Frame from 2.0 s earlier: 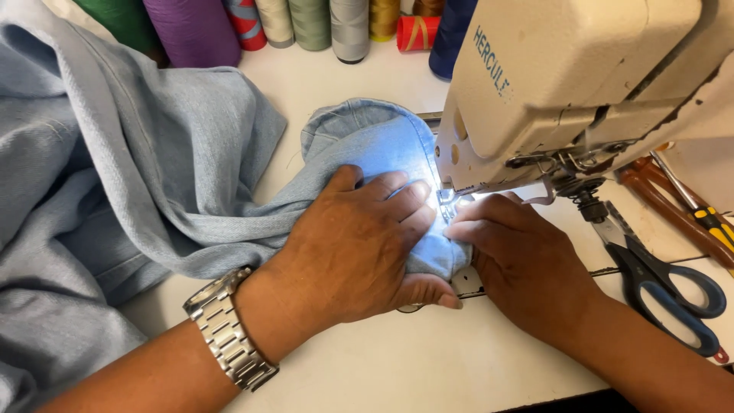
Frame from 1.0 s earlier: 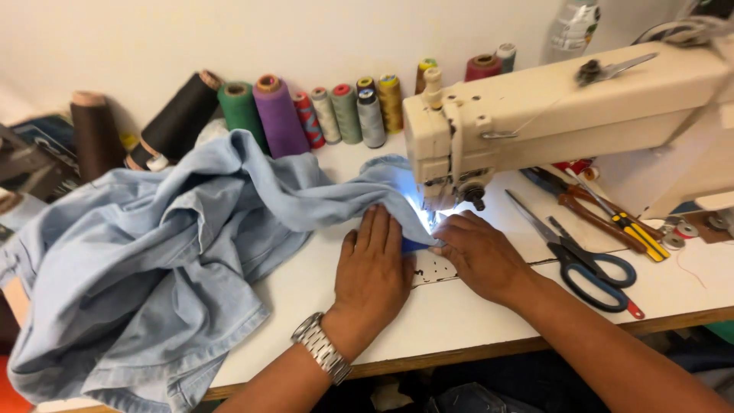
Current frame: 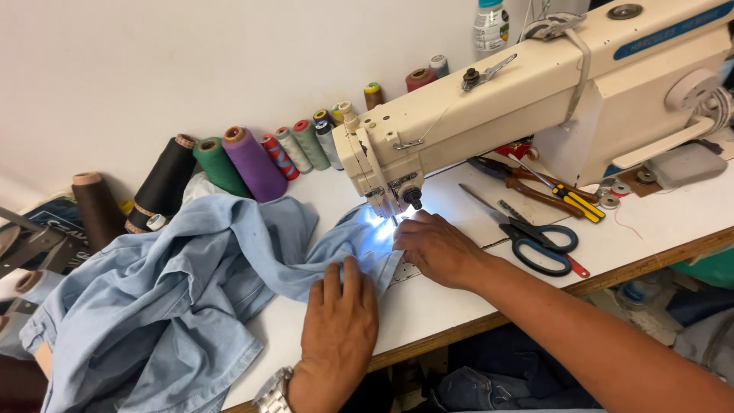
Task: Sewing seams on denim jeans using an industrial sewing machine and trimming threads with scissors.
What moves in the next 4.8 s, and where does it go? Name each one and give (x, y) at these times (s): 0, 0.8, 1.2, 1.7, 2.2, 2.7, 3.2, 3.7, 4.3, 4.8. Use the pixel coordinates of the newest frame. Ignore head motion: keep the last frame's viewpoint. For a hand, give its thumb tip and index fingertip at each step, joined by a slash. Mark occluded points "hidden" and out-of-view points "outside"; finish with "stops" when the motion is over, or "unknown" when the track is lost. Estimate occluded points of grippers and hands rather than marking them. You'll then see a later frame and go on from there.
light blue denim jeans: (206, 270) (188, 276) (187, 278) (184, 285) (182, 287) (181, 280) (211, 250) (233, 245) (238, 243) (241, 242)
left hand: (365, 295)/(363, 278) (376, 248)/(374, 233) (363, 247)/(373, 228) (363, 245)/(362, 232) (374, 244)/(366, 240) (380, 266)/(380, 256) (384, 286)/(382, 280) (393, 313)/(390, 251) (397, 305)/(393, 246) (393, 297)/(391, 246)
right hand: (406, 253)/(396, 254) (396, 248)/(394, 248) (386, 248)/(381, 246) (389, 244)/(383, 238) (393, 241)/(392, 239) (386, 253)/(380, 258) (400, 265)/(396, 272) (411, 288)/(403, 280) (414, 281)/(410, 278) (413, 275)/(407, 270)

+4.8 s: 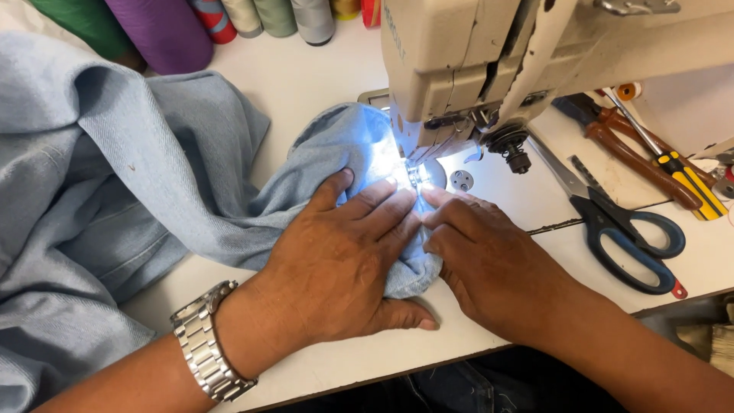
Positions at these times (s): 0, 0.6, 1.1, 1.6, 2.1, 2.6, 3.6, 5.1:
light blue denim jeans: (103, 172) (109, 175) (105, 174) (103, 175) (109, 170) (119, 170) (99, 169) outside
left hand: (435, 326)/(420, 214) (437, 315)/(427, 204) (439, 309)/(425, 200) (438, 305)/(431, 194) (436, 304)/(417, 202) (427, 297)/(415, 211) (417, 255)/(386, 195) (260, 364)/(201, 346)
right hand: (440, 260)/(434, 253) (440, 253)/(436, 247) (438, 250)/(433, 242) (439, 250)/(433, 242) (440, 250)/(428, 243) (441, 237)/(425, 236) (447, 209)/(421, 207) (509, 318)/(469, 292)

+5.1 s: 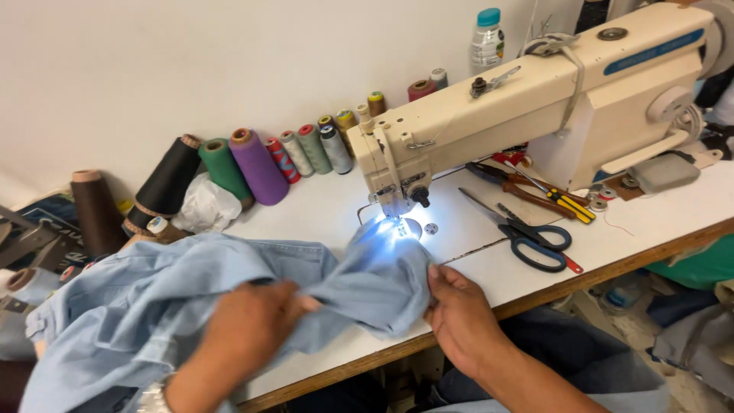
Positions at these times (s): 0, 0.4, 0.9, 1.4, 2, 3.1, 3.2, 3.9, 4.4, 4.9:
light blue denim jeans: (201, 293) (218, 274) (214, 243) (210, 252) (213, 254) (214, 268) (212, 269) (216, 269) (238, 263) (254, 259)
left hand: (315, 305)/(288, 309) (328, 303)/(349, 243) (368, 225)/(371, 224) (356, 235)/(377, 209) (362, 218)/(368, 215) (366, 231)/(367, 223) (365, 231)/(367, 224) (355, 275)/(369, 266) (398, 279)/(397, 254) (400, 278)/(400, 250)
right hand: (429, 267)/(412, 261) (408, 282)/(385, 276) (408, 235)/(409, 240) (391, 225)/(385, 207) (389, 224)/(389, 213) (401, 221)/(398, 209) (400, 221)/(399, 207) (425, 242)/(423, 239) (419, 289)/(408, 287) (412, 296)/(418, 292)

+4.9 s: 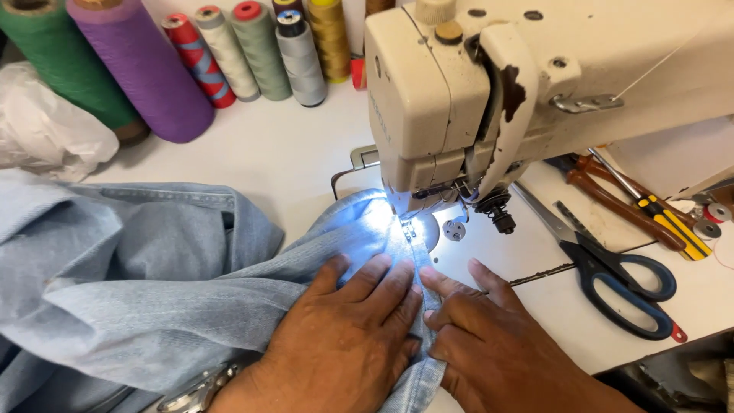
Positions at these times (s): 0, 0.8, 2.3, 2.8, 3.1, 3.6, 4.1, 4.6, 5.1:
light blue denim jeans: (126, 293) (184, 288) (136, 262) (78, 271) (2, 297) outside outside outside outside
left hand: (417, 341)/(418, 286) (401, 335)/(418, 296) (422, 327)/(393, 235) (353, 288)/(373, 273) (373, 266)/(370, 237) (385, 369)/(397, 367) outside (338, 380)/(356, 317) (321, 369)/(348, 311)
right hand: (430, 365)/(439, 359) (445, 325)/(437, 330) (439, 261)/(421, 259) (434, 259)/(447, 253) (388, 321)/(401, 311) (411, 323)/(412, 336) (413, 283)/(411, 297) (442, 320)/(435, 300) (458, 348)/(430, 281)

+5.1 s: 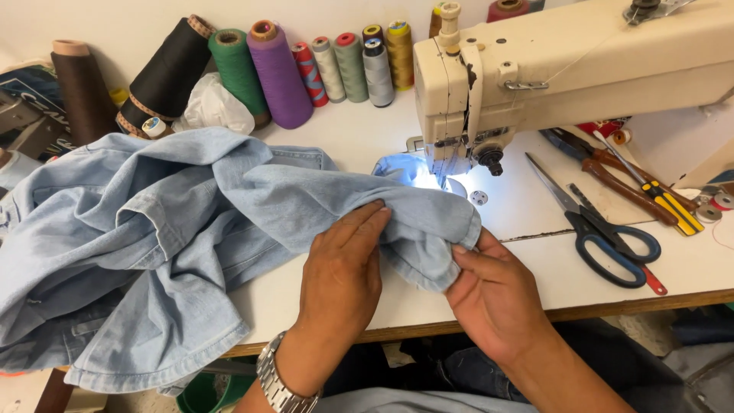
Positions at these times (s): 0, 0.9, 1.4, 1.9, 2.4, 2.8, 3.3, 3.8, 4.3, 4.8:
light blue denim jeans: (206, 212) (236, 221) (214, 242) (221, 248) (222, 249) (218, 250) (215, 249) (217, 247) (215, 244) (192, 235)
scissors with black and blue handles: (587, 224) (565, 202) (565, 209) (499, 369) (501, 374) (482, 364) (461, 366) (444, 353) (483, 372) (517, 363)
left hand: (369, 246)/(387, 212) (401, 342)/(376, 314) (437, 357)/(427, 372) (428, 368)/(424, 368) (409, 369)/(415, 370) (406, 370)/(411, 374) (404, 370)/(409, 374) (407, 372)/(412, 376) (424, 349)/(424, 358) (397, 312)/(408, 316)
right hand: (455, 251)/(444, 213) (555, 204)/(565, 192) (556, 198)/(572, 196) (486, 375)/(489, 360) (475, 378)/(488, 377) (462, 368)/(470, 365) (453, 372)/(464, 368) (445, 362)/(456, 361) (481, 380)/(483, 370) (492, 362)/(501, 361)

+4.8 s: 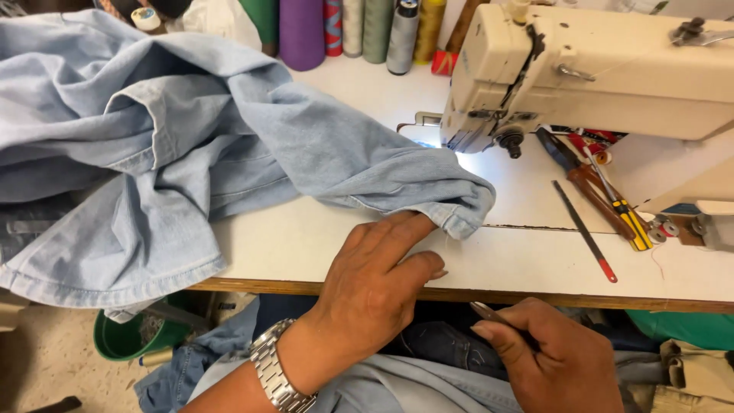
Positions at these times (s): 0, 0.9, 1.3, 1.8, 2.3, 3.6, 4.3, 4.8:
light blue denim jeans: (224, 138) (225, 154) (218, 147) (216, 143) (212, 143) (238, 136) (246, 141) (237, 144)
scissors with black and blue handles: (508, 327) (462, 354) (476, 378) (449, 356) (453, 379) (624, 232) stops
left hand: (420, 260)/(432, 265) (401, 330)/(419, 297) (402, 291)/(435, 252) (410, 298)/(429, 254) (421, 313)/(427, 248) (418, 277)/(428, 248) (437, 298)/(439, 262) (403, 289)/(414, 266)
right hand: (483, 325)/(489, 326) (453, 354)/(456, 374) (446, 324)/(463, 344) (436, 283)/(435, 308) (434, 293)/(425, 312) (464, 230)/(456, 213) (426, 330)/(420, 330) (407, 341)/(406, 336)

